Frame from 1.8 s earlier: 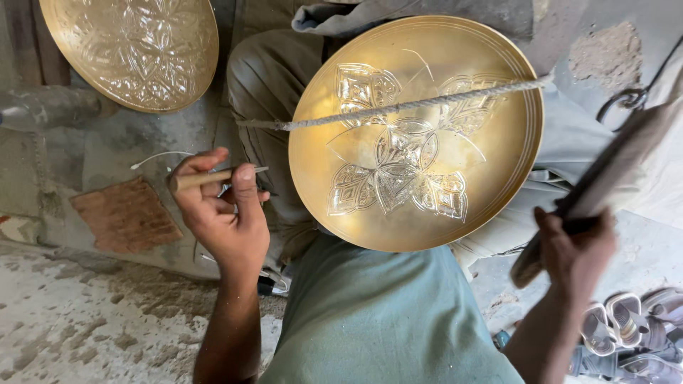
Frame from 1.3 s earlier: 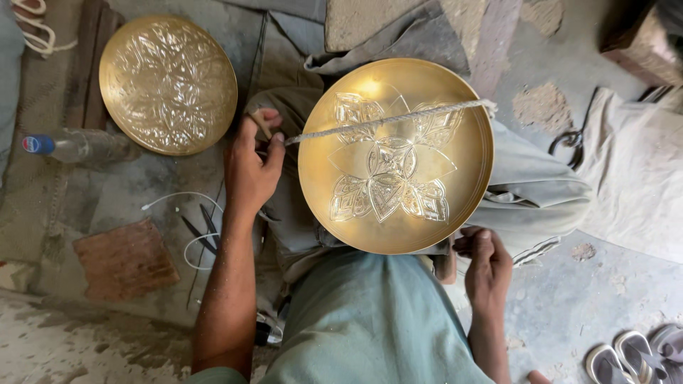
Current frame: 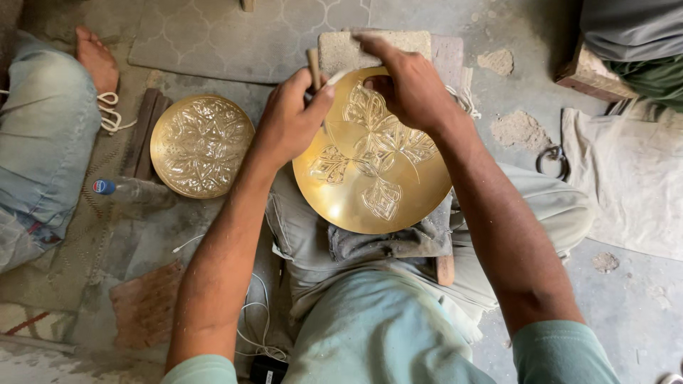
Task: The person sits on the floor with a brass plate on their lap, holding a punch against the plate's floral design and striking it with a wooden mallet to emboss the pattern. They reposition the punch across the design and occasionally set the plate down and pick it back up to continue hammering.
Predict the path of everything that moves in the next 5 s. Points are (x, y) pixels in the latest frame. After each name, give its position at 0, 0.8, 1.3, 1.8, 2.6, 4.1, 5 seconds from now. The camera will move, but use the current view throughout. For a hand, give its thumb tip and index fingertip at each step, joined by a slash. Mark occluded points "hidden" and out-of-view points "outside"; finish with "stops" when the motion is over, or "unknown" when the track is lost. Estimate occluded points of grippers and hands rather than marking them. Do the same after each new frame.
brass plate with partial floral design: (374, 153) (380, 152) (390, 159) stops
flat wooden mallet: (445, 267) (445, 267) (445, 267) (445, 267) (506, 243) (441, 55) (532, 200)
wooden-handled metal punch: (317, 85) (291, 97) hidden hidden (370, 113) hidden hidden
white twisted rope: (357, 69) (378, 103) (378, 115) stops
left hand: (336, 84)/(332, 88) (301, 103)/(290, 99) unknown
right hand: (362, 80)/(352, 34) (443, 165)/(447, 171) (456, 141)/(458, 152) (476, 149)/(468, 147) (485, 237)/(494, 213) (470, 51)/(454, 37) (508, 212)/(522, 208)

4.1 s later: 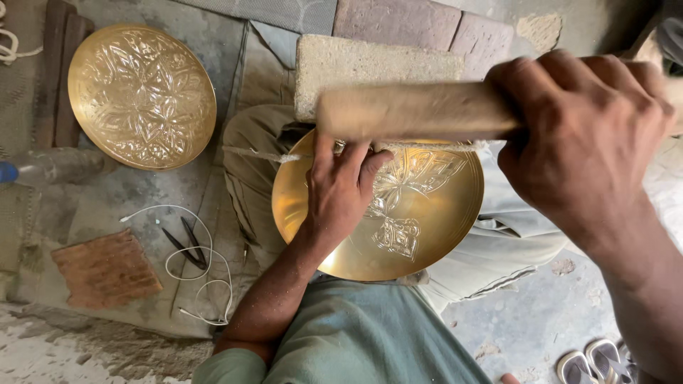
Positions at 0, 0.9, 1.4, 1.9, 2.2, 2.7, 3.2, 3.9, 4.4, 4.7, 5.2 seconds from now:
flat wooden mallet: (480, 111) (523, 238) (517, 242) (516, 240) (517, 240) (548, 253) (494, 196) (491, 215) (493, 222) (528, 245) (524, 257)
wooden-handled metal punch: hidden hidden hidden (232, 257) (325, 204) (394, 199) (400, 202) (404, 210) (407, 215) stops
left hand: (389, 155)/(376, 134) (244, 245)/(232, 231) (244, 252)/(233, 242) (238, 254)/(236, 253) (330, 212)/(326, 190) (406, 217)/(398, 186) (407, 220)/(397, 195) (408, 228)/(408, 197) (406, 234)/(409, 204) (407, 238)/(412, 209) (406, 241)/(409, 212)
right hand: (522, 103)/(508, 80) (494, 240)/(510, 236) (486, 241)/(504, 235) (485, 242)/(503, 234) (482, 246)/(498, 241) (514, 277)/(540, 253) (520, 230)/(551, 205) (516, 242)/(541, 219) (514, 246)/(534, 224) (512, 250)/(529, 228) (510, 261)/(521, 240)

